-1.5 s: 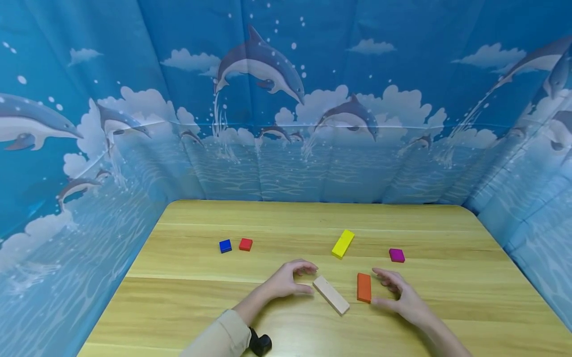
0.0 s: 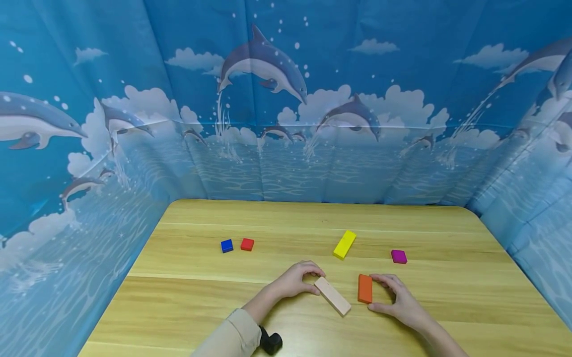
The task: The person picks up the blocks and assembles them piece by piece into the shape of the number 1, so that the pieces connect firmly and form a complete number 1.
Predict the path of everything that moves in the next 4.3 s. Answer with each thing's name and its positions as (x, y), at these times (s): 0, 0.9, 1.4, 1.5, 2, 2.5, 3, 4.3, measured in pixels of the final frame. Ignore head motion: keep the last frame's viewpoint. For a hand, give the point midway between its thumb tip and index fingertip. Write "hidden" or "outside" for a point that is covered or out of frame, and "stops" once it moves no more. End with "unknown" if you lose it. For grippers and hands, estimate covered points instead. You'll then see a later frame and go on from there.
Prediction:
long natural wood block: (333, 296) (331, 298) (323, 307) (323, 309) (322, 315) stops
left hand: (332, 285) (327, 293) (319, 305) (318, 307) (319, 314) (320, 319) stops

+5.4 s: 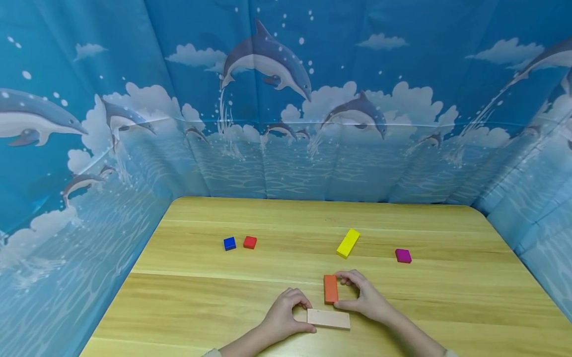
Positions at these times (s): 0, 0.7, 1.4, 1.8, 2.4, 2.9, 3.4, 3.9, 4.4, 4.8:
right hand: (343, 289) (342, 292) (342, 290) (342, 291) (341, 293) (341, 290) (353, 256) (359, 244) stops

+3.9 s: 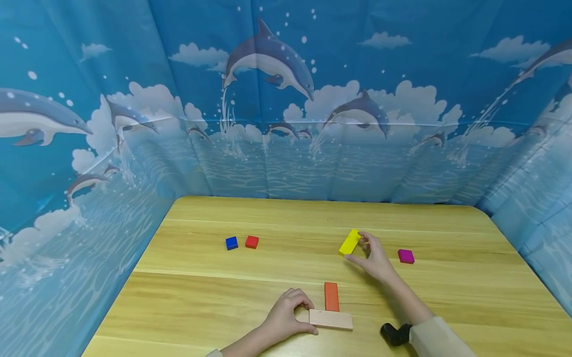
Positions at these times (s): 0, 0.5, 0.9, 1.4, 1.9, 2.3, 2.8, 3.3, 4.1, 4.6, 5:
long yellow block: (350, 242) (350, 242) (351, 243) (351, 243) (350, 243) (350, 242) (345, 244) (336, 250) (332, 256) (331, 257) (330, 260)
right hand: (361, 244) (362, 244) (361, 244) (362, 245) (362, 244) (362, 244) (358, 245) (348, 251) (343, 257) stops

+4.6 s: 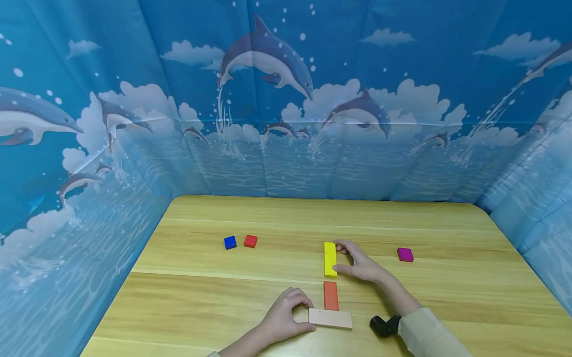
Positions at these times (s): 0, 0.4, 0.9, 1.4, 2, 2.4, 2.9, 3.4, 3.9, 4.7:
right hand: (342, 253) (341, 257) (340, 260) (339, 261) (342, 254) (358, 244) (393, 240) (419, 247) (423, 253) (419, 257)

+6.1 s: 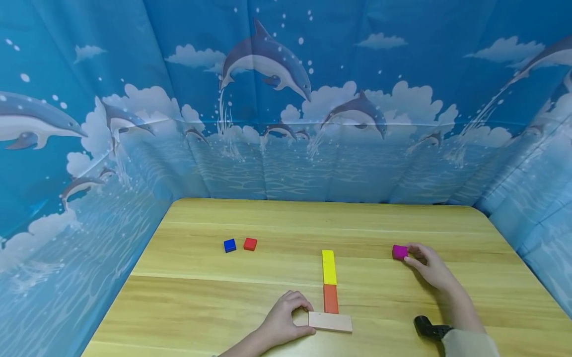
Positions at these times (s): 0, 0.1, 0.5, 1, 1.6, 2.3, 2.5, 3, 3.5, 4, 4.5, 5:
small magenta square block: (400, 252) (396, 249) (381, 239) (353, 235) (335, 239) (329, 243) stops
left hand: (324, 323) (324, 323) (324, 322) (323, 323) (323, 324) (323, 324) (323, 324) (323, 324) (323, 324) (323, 317) (301, 284) (266, 251)
right hand: (413, 252) (409, 248) (394, 238) (367, 234) (348, 236) (341, 241) stops

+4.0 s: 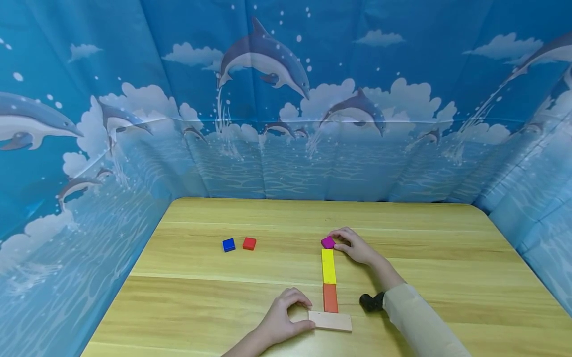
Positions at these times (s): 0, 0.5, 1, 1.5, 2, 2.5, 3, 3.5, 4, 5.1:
small blue square block: (229, 245) (229, 245) (229, 245) (229, 245) (229, 245) (229, 245) (230, 244) (230, 244) (231, 240) (289, 237)
left hand: (322, 315) (300, 282) (265, 250) (245, 241) (239, 243) (237, 243) (237, 245) (236, 246) (239, 242) (298, 239)

